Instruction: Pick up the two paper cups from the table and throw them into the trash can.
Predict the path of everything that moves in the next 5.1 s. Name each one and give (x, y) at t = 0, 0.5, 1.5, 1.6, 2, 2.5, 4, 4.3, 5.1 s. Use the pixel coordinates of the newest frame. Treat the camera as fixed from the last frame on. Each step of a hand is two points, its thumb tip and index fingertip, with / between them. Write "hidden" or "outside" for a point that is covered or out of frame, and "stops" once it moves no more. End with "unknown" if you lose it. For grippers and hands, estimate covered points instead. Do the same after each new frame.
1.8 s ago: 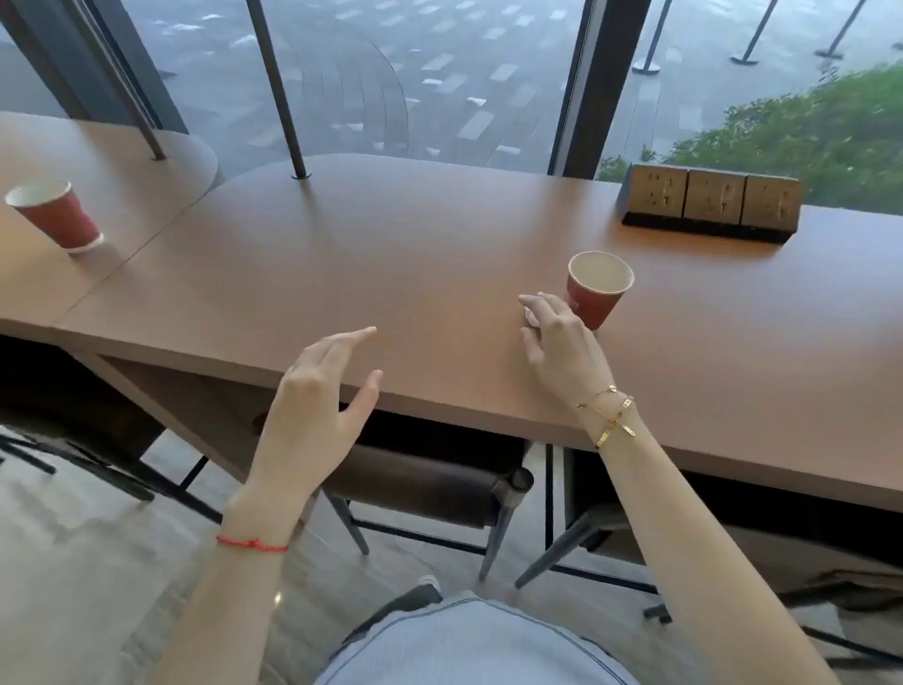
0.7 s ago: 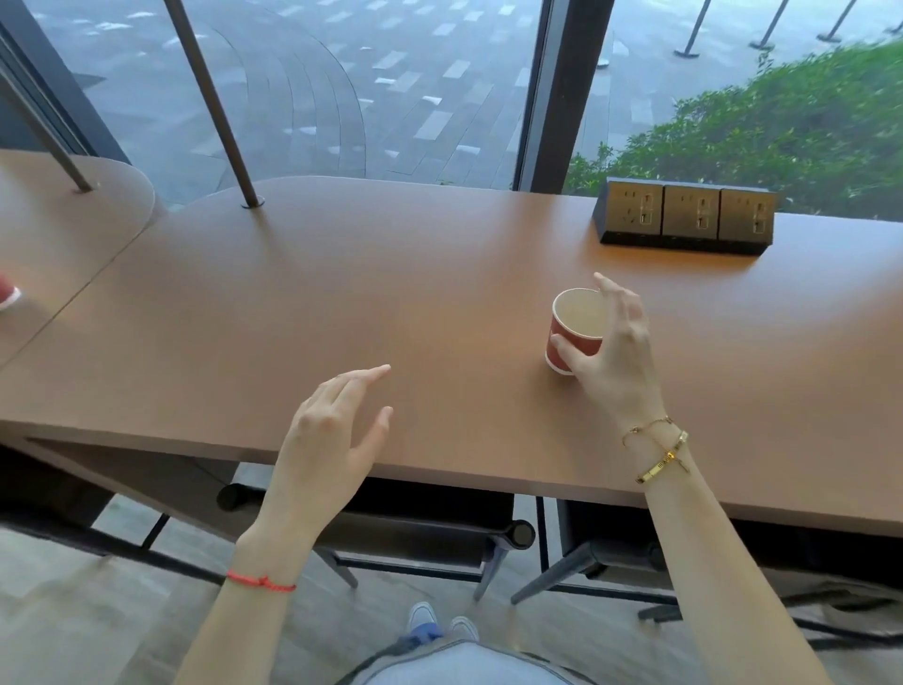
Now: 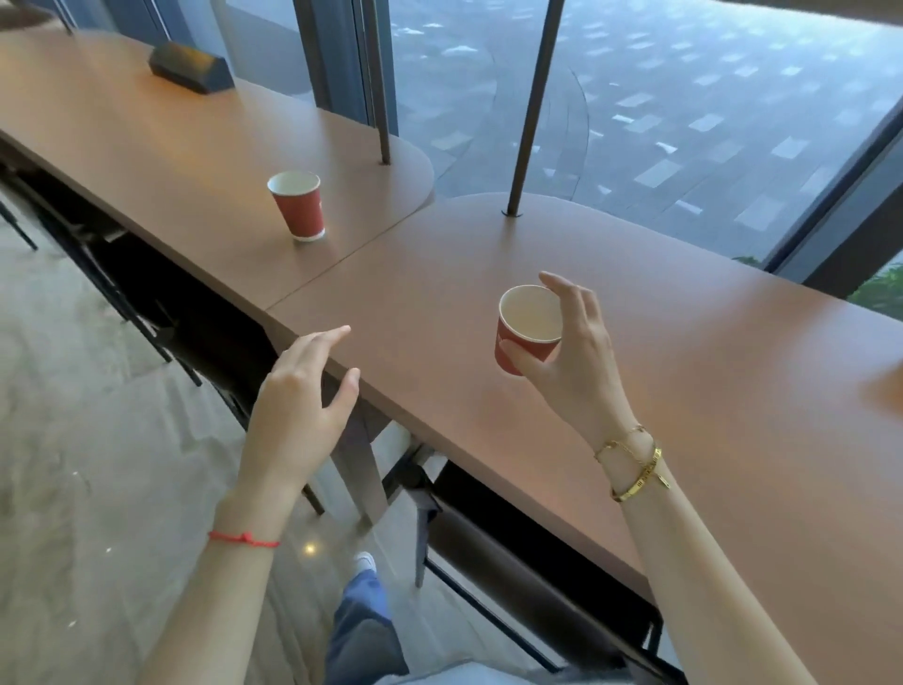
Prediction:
red paper cup: (528, 328) (381, 245) (437, 288) (449, 310) (473, 458) outside hidden hidden hidden
red paper cup: (298, 205) (298, 205) (304, 243) (313, 263) (333, 353) (291, 636) hidden hidden hidden
left hand: (353, 372)/(347, 330) (279, 227)/(239, 175) (311, 271)/(282, 213) (319, 294)/(290, 232) (321, 403)/(313, 321) outside/(261, 628) unknown
right hand: (506, 342)/(540, 277) (359, 249)/(395, 201) (403, 292)/(463, 248) (413, 315)/(473, 269) (415, 458)/(508, 419) outside unknown

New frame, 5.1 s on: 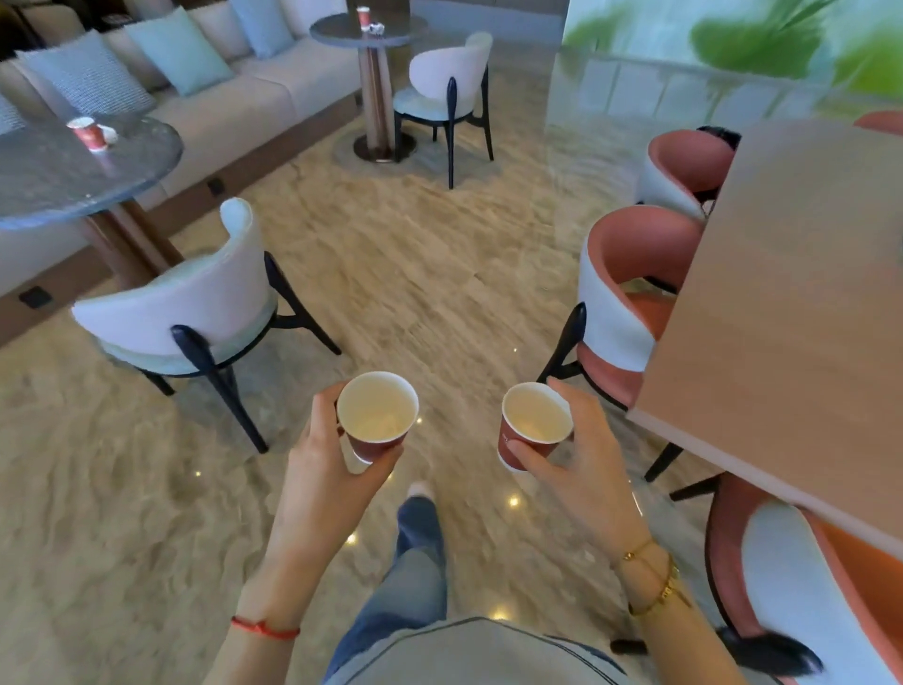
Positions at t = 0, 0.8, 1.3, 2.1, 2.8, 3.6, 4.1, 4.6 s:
red paper cup: (533, 424) (526, 149) (579, 73) (643, 31) (725, 37) (751, 69) hidden hidden
red paper cup: (377, 415) (452, 130) (524, 60) (605, 16) (697, 23) (739, 62) hidden hidden
left hand: (405, 449)/(359, 392) (460, 149)/(447, 116) (529, 75)/(520, 49) (607, 26)/(606, 8) (697, 31)/(700, 15) (736, 66)/(743, 60) (737, 57)/(746, 56) (739, 30)/(746, 30)
right hand: (509, 444)/(545, 381) (511, 153)/(539, 134) (566, 78)/(589, 61) (632, 34)/(655, 22) (715, 38)/(739, 31) (743, 67)/(764, 70) (758, 61)/(768, 63) (769, 41)/(782, 40)

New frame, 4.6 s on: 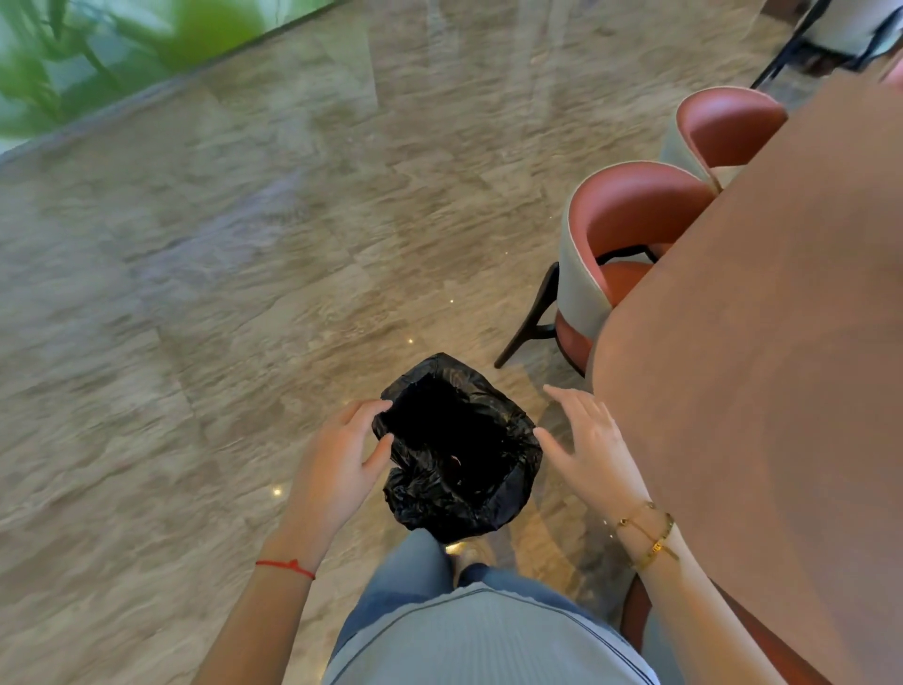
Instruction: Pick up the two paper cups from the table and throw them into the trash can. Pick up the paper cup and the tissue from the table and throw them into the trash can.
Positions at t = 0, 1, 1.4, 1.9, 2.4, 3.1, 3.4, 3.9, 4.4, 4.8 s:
left hand: (391, 434)/(391, 402) outside outside unknown
right hand: (539, 427)/(545, 386) outside unknown

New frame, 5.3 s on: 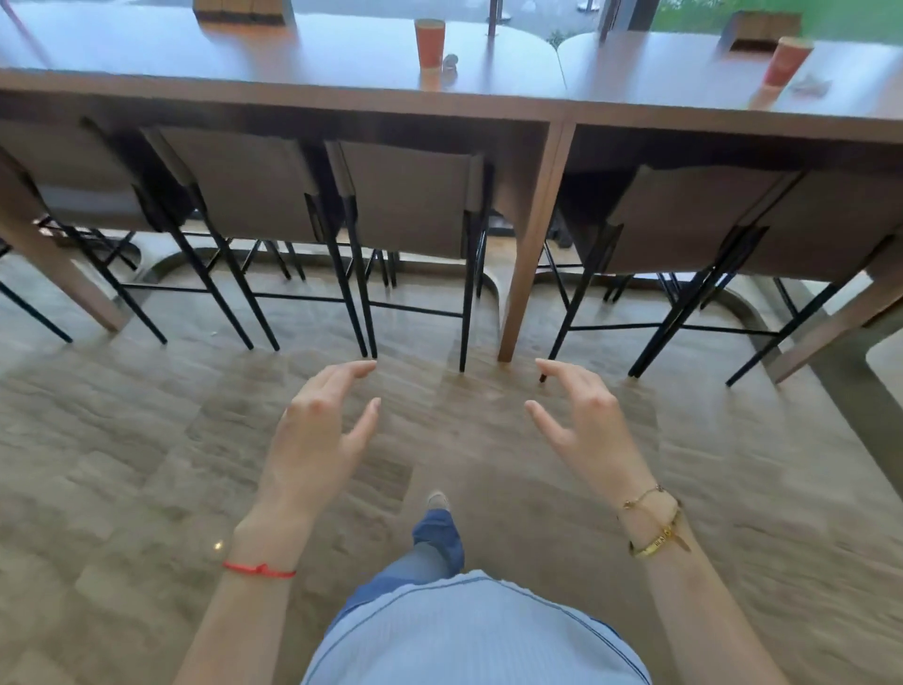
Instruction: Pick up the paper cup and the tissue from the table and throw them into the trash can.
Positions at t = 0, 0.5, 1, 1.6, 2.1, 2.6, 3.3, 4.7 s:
red paper cup: (430, 44) (430, 44) (430, 44) (430, 44) (430, 38) (419, 54) (437, 152) hidden
crumpled white tissue: (450, 62) (450, 62) (450, 62) (450, 62) (454, 61) (478, 78) (441, 208) hidden
left hand: (375, 405)/(374, 367) (370, 192)/(369, 168) (381, 75)/(374, 48) (433, 41)/(409, 10) (435, 38)/(419, 18) (420, 58)/(409, 25) (413, 154)/(436, 122) unknown
right hand: (528, 403)/(537, 362) (478, 205)/(489, 179) (461, 93)/(466, 74) (454, 51)/(455, 40) (452, 56)/(450, 53) (469, 78)/(474, 66) (429, 204)/(444, 197) unknown

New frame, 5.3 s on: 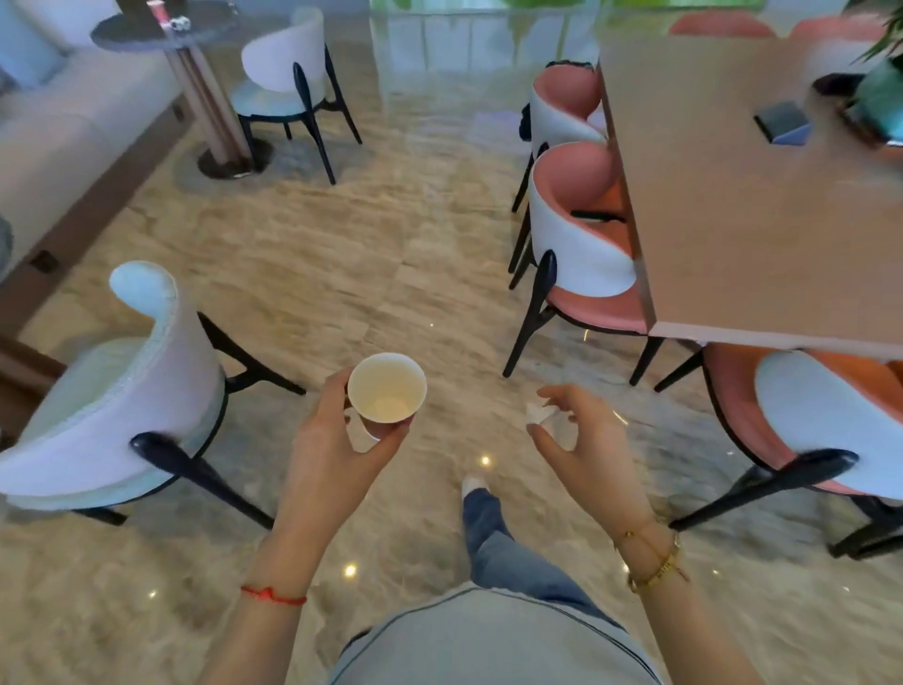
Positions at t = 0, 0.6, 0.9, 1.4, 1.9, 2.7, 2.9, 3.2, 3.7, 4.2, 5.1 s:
red paper cup: (387, 394) (375, 141) (357, 68) (375, 16) outside outside outside outside outside outside hidden
crumpled white tissue: (542, 412) (472, 159) (434, 90) (439, 51) outside outside outside outside outside hidden hidden
left hand: (411, 428)/(369, 372) (391, 160)/(363, 133) (370, 87)/(349, 59) (383, 31)/(371, 11) outside outside outside outside outside outside outside
right hand: (531, 428)/(537, 396) (465, 167)/(468, 150) (427, 96)/(430, 82) (434, 54)/(439, 44) outside outside outside outside outside outside outside

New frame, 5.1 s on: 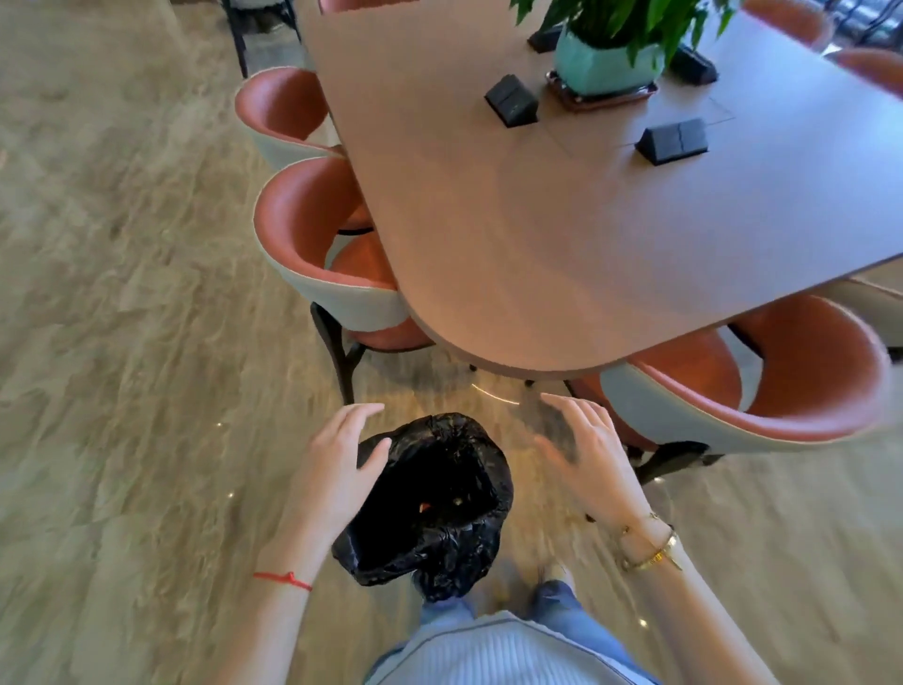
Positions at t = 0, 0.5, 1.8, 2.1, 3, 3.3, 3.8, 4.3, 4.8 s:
left hand: (389, 437)/(382, 404) (748, 458)/(749, 420) outside outside outside outside outside outside outside
right hand: (536, 436)/(541, 397) outside outside outside outside outside outside outside outside

